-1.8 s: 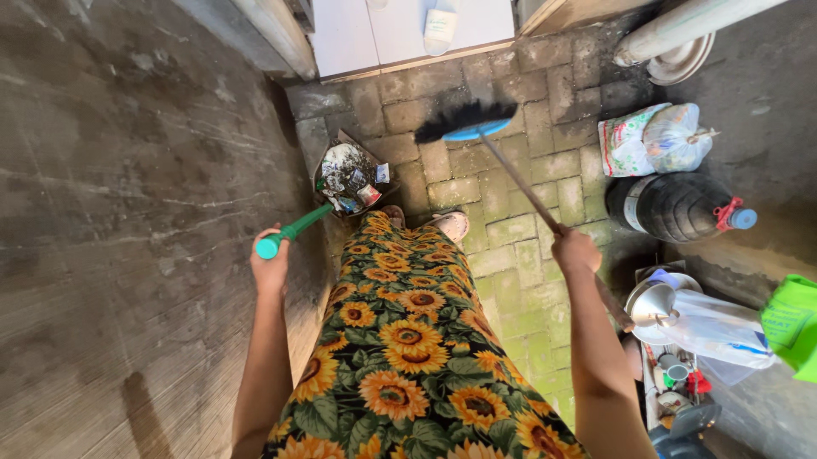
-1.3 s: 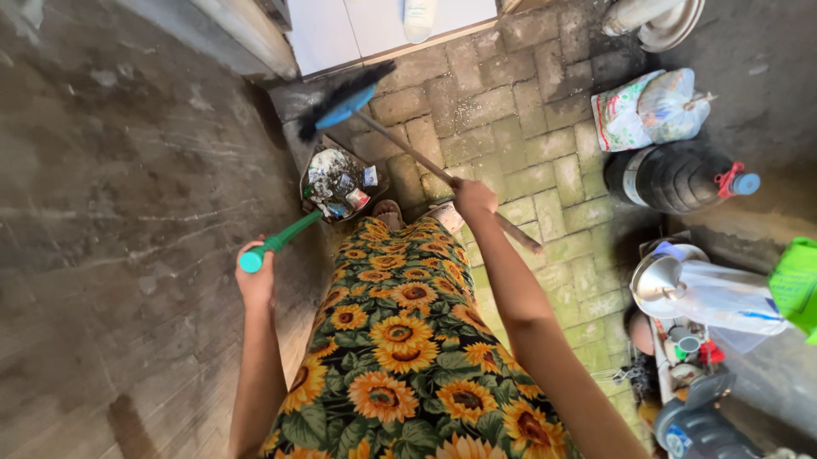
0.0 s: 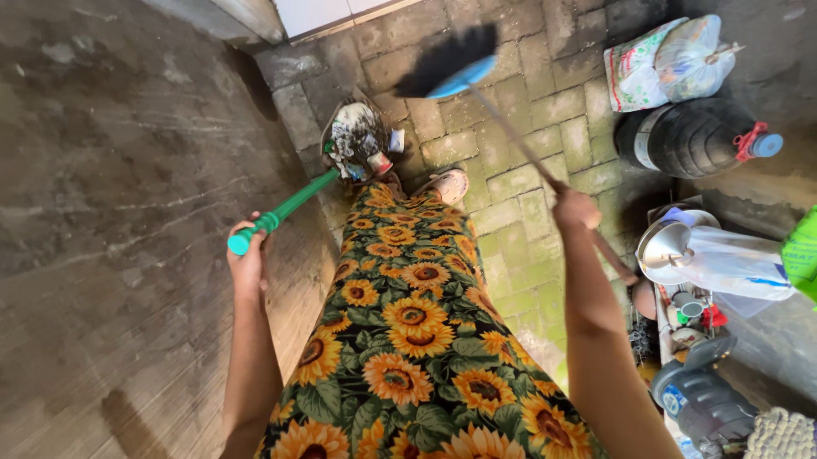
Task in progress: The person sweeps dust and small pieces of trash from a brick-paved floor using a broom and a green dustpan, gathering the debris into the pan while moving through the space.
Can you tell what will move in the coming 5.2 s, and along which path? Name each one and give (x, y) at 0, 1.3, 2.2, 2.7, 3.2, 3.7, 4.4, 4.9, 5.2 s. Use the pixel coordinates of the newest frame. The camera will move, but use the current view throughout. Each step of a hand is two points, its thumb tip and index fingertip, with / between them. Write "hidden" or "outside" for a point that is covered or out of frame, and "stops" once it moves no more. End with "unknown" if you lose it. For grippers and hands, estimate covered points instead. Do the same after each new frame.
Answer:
blue broom with black bristles and wooden handle: (526, 153) (570, 174) (603, 166) (641, 114) (617, 123) (647, 85) (643, 55) (590, 90) (580, 125)
dustpan with long green handle: (352, 149) (436, 73) (425, 95) (433, 91) (442, 90) (485, 72) (495, 14) (491, 1) (483, 17)
left hand: (264, 235)/(253, 226) (294, 261)/(303, 250) (301, 270)/(310, 263) (310, 248)/(316, 242) (319, 217)/(321, 211) (382, 122)/(377, 121) (444, 40)/(437, 37) outside (448, 2)/outside
right hand: (558, 196)/(556, 183) (615, 203)/(608, 192) (658, 200)/(652, 188) (692, 157)/(683, 149) (644, 156)/(645, 153) (676, 170)/(675, 170) (636, 109)/(641, 114) (599, 132)/(603, 131) (607, 175)/(606, 175)

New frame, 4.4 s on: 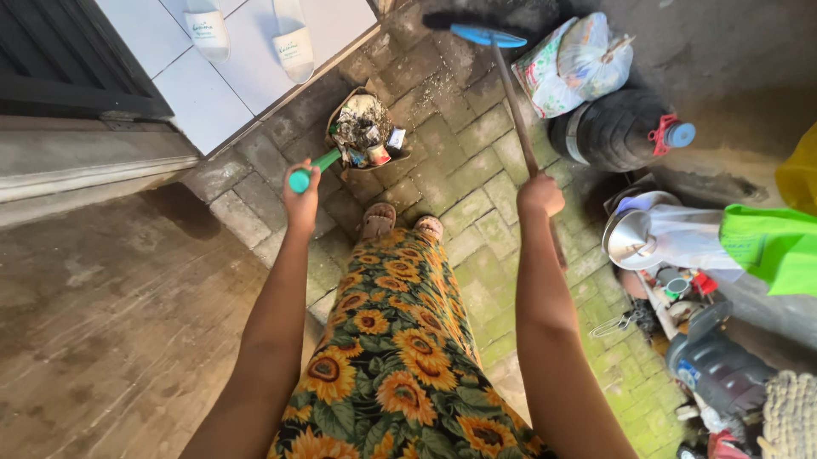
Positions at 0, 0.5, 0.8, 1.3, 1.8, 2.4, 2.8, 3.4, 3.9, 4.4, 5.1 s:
blue broom with black bristles and wooden handle: (520, 128) (480, 169) (472, 220) (468, 163) (451, 241) (446, 162) (475, 238) (461, 226) (518, 267) (495, 137) (486, 254)
dustpan with long green handle: (360, 134) (351, 126) (350, 139) (346, 141) (342, 151) (340, 139) (346, 144) (347, 142) (352, 143) (352, 134) (345, 140)
left hand: (317, 172)/(310, 170) (307, 135)/(298, 128) (308, 140)/(304, 131) (309, 144)/(299, 133) (309, 143)/(300, 132) (305, 144)/(290, 134) (313, 141)/(299, 130) (311, 140)/(298, 129) (319, 137)/(306, 126) stops
right hand: (528, 179)/(535, 180) (498, 209)/(505, 204) (508, 268)/(510, 263) (479, 235)/(481, 229) (489, 295)/(487, 288) (453, 216)/(456, 217) (505, 286)/(504, 277) (467, 256)/(469, 257) (537, 304)/(545, 295) (502, 187)/(504, 186) (520, 306)/(520, 299)

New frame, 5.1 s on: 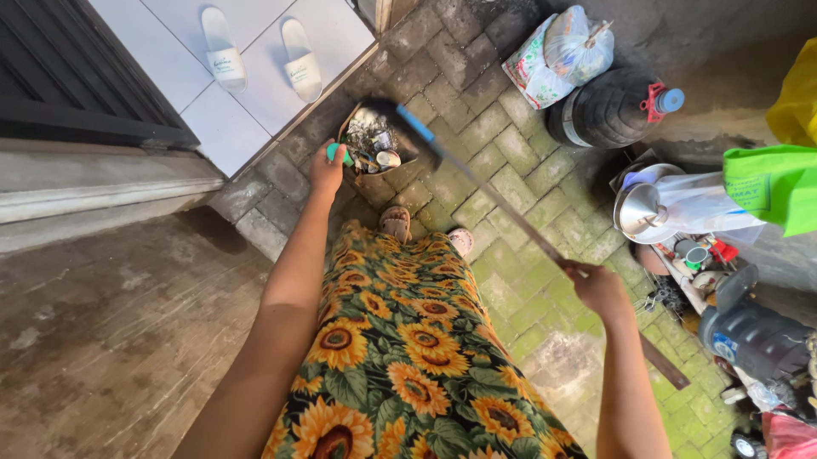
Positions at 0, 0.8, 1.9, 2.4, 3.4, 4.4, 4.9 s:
blue broom with black bristles and wooden handle: (523, 224) (512, 222) (531, 222) (564, 310) (572, 291) (577, 246) (568, 253)
dustpan with long green handle: (370, 143) (372, 145) (378, 143) (376, 136) (470, 49) outside (464, 9)
left hand: (345, 144)/(334, 137) (345, 150)/(334, 143) (338, 147)/(330, 143) (339, 144)/(333, 140) (411, 9)/(406, 3) outside outside
right hand: (568, 268)/(567, 263) (536, 252)/(533, 242) (553, 314)/(558, 315) (569, 362)/(580, 374) (561, 344)/(556, 365) (561, 288)/(553, 307) (550, 295)/(544, 312)

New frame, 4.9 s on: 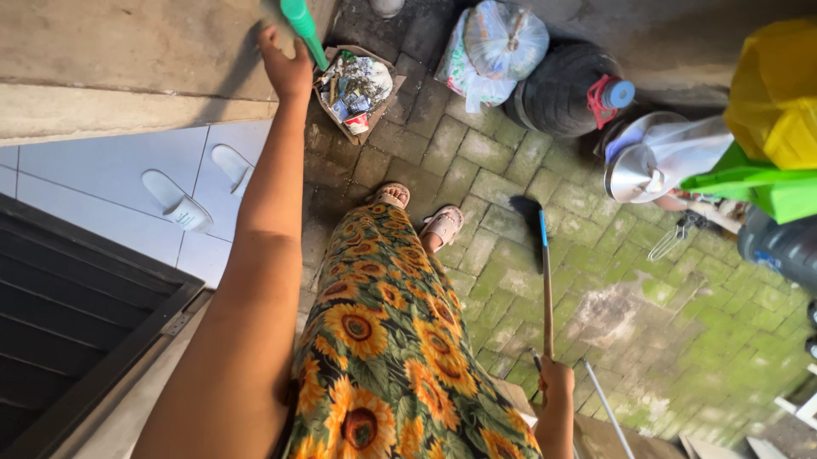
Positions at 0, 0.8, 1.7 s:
blue broom with black bristles and wooden handle: (548, 296) (515, 311) (542, 285)
left hand: (298, 33)/(273, 21) (328, 212)/(323, 203) (315, 317)/(315, 306)
right hand: (540, 349)/(538, 370) (505, 363)/(509, 343) (516, 317)/(521, 309)

